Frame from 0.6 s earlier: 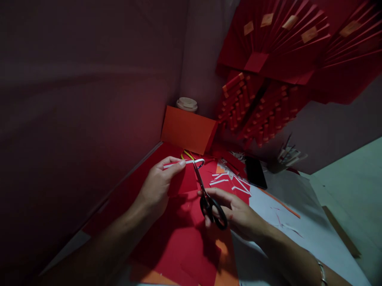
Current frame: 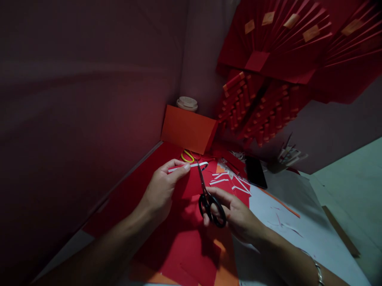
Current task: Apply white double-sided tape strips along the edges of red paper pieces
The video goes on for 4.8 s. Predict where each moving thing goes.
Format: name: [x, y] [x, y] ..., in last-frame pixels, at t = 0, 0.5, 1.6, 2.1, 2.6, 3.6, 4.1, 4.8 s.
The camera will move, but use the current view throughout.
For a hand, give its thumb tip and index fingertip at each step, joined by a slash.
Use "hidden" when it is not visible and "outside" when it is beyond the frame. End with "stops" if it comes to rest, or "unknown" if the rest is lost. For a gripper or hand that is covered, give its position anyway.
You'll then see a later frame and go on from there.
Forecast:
black-handled scissors: [207, 196] [206, 197] [203, 211] stops
red paper square: [184, 182] [185, 182] [192, 194] [198, 179] [204, 197] [199, 206] [199, 205] [197, 201]
white double-sided tape roll: [199, 168] [199, 166] [216, 190] [212, 193] [212, 183] [208, 184] [207, 184] [213, 195]
left hand: [192, 165]/[187, 170] [192, 165]/[188, 170] [204, 177]/[198, 181] [196, 168]/[192, 166] [209, 192]/[205, 192] [205, 191]/[202, 185] [204, 191]/[202, 188] [203, 188]/[199, 182]
right hand: [207, 205]/[199, 194] [209, 207]/[198, 196] [224, 189]/[216, 180] [218, 187]/[214, 178] [213, 192]/[213, 181] [213, 197]/[212, 195] [212, 199]/[210, 197] [212, 195]/[207, 193]

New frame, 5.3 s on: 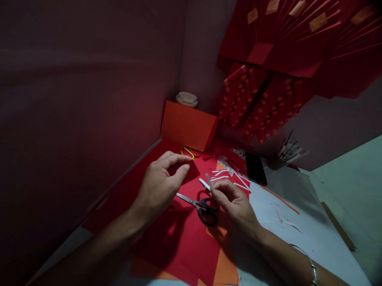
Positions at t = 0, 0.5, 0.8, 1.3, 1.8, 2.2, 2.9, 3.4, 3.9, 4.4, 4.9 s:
red paper square: [189, 172] [199, 184] [200, 185] [201, 187] [200, 184] [197, 185] [196, 188] [197, 190] [196, 202] [192, 205] [179, 175]
white double-sided tape roll: [206, 187] [210, 192] [210, 191] [208, 195] [205, 199] [206, 200] [204, 205] [204, 207] [207, 204] [210, 202] [196, 164]
left hand: [191, 166]/[194, 162] [202, 175]/[208, 177] [204, 176]/[210, 179] [206, 179]/[211, 182] [203, 175]/[207, 176] [201, 173]/[205, 176] [200, 171]/[203, 175] [201, 173]/[203, 177] [205, 201]/[205, 203] [205, 195]/[202, 196] [189, 158]/[185, 165]
right hand: [213, 189]/[212, 191] [211, 189]/[210, 191] [210, 190]/[210, 192] [209, 191]/[208, 193] [208, 198]/[207, 192] [206, 202]/[206, 190] [208, 201]/[206, 191] [211, 198]/[210, 196] [208, 204]/[208, 207] [213, 198]/[210, 187] [207, 213]/[199, 207]

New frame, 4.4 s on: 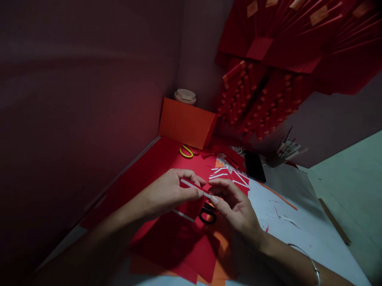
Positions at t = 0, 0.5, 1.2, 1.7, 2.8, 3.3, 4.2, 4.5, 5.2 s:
black-handled scissors: [205, 212] [195, 204] [208, 186] [203, 191] [203, 191] [205, 191] [190, 205] stops
red paper square: [190, 203] [177, 173] [168, 164] [176, 170] [180, 173] [180, 173] [178, 170] [202, 195] [218, 185]
white double-sided tape roll: [209, 199] [195, 162] [185, 152] [189, 157] [194, 159] [193, 161] [190, 173] [189, 174] [187, 176]
left hand: [204, 193]/[201, 194] [187, 156]/[183, 162] [175, 146]/[171, 151] [185, 152]/[179, 158] [188, 156]/[184, 165] [189, 156]/[184, 162] [185, 152]/[181, 156] [217, 188]/[213, 191] [187, 171]/[191, 159]
right hand: [212, 196]/[209, 185] [206, 210]/[198, 205] [211, 194]/[203, 180] [209, 200]/[199, 186] [212, 200]/[199, 187] [215, 200]/[200, 189] [206, 202]/[200, 185] [211, 198]/[214, 199] [210, 249]/[208, 221]

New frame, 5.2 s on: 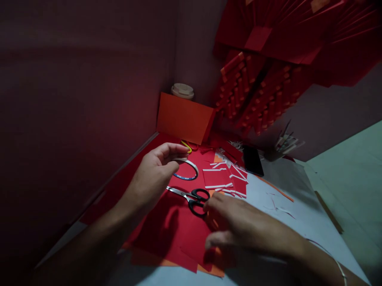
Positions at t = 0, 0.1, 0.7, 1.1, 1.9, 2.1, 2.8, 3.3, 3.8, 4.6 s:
red paper square: [198, 245] [197, 245] [190, 256] [192, 227] [191, 183] [196, 166] [190, 164] [188, 157] [173, 187] [180, 181]
white double-sided tape roll: [185, 169] [186, 169] [184, 169] [181, 181] [166, 184] [171, 190] [186, 191] [180, 184] [205, 162] [199, 163]
left hand: [185, 164]/[188, 152] [184, 164]/[188, 152] [184, 160]/[184, 153] [190, 157]/[189, 156] [181, 146]/[181, 152] [190, 149]/[189, 161] [185, 151]/[185, 157] [179, 146]/[177, 155] [181, 166]/[177, 171] [189, 161]/[184, 160]
right hand: [208, 239]/[206, 213] [204, 272]/[201, 220] [207, 271]/[192, 230] [201, 218]/[202, 225] [198, 172]/[209, 182] [204, 158]/[210, 170] [200, 161]/[195, 164] [178, 193]/[178, 194] [216, 147]/[212, 153] [204, 159]/[201, 165]

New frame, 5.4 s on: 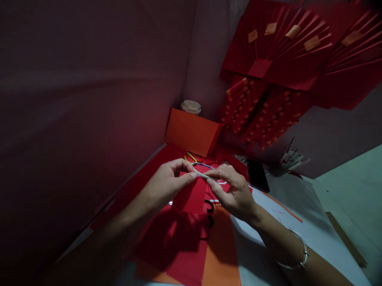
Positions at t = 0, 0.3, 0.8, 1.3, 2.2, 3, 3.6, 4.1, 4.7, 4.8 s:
red paper square: [190, 196] [186, 200] [193, 207] [198, 199] [197, 183] [204, 192] [204, 193] [204, 191] [199, 191] [200, 191]
white double-sided tape roll: [204, 172] [209, 191] [219, 213] [218, 207] [217, 210] [219, 205] [219, 206] [216, 210] [218, 215] [218, 215]
left hand: [201, 174]/[194, 175] [201, 176]/[191, 177] [209, 183]/[201, 181] [210, 181]/[202, 193] [199, 170]/[200, 168] [209, 181]/[215, 185] [210, 183]/[217, 188] [208, 181]/[213, 186] [203, 171]/[203, 178] [203, 171]/[203, 177]
right hand: [208, 181]/[203, 180] [205, 184]/[200, 180] [214, 198]/[214, 203] [215, 197]/[216, 198] [214, 203]/[210, 207] [216, 196]/[212, 200] [215, 196]/[212, 201] [213, 199]/[210, 200] [215, 201]/[215, 207] [215, 200]/[217, 207]

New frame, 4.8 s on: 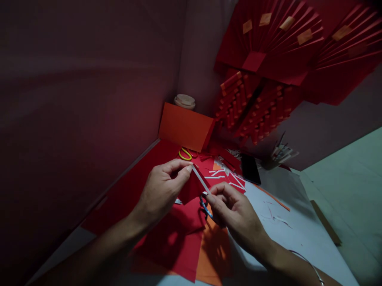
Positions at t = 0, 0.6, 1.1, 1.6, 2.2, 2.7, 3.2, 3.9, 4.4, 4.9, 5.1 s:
black-handled scissors: [197, 206] [197, 206] [197, 206] [197, 206] [197, 206] [197, 206] [197, 206] [197, 206] [191, 200] [204, 201] [211, 198]
red paper square: [192, 187] [193, 187] [193, 191] [193, 201] [191, 203] [190, 204] [188, 207] [183, 205] [180, 184] [180, 184] [177, 179]
white double-sided tape roll: [211, 209] [213, 209] [212, 208] [212, 211] [216, 208] [214, 209] [215, 205] [208, 194] [196, 168] [198, 167] [193, 161]
left hand: [195, 167]/[196, 173] [195, 167]/[196, 172] [199, 175]/[197, 175] [204, 196]/[201, 195] [206, 196]/[204, 201] [206, 194]/[203, 192] [203, 197]/[197, 194] [199, 187]/[190, 186] [189, 166]/[180, 168] [189, 164]/[181, 167] [185, 159]/[181, 161]
right hand: [207, 195]/[209, 201] [210, 191]/[212, 199] [211, 194]/[214, 201] [209, 206]/[213, 211] [206, 201]/[211, 208] [207, 196]/[212, 202] [208, 196]/[207, 197] [222, 181]/[218, 173] [201, 210]/[191, 203] [213, 211]/[203, 200] [221, 212]/[205, 196]

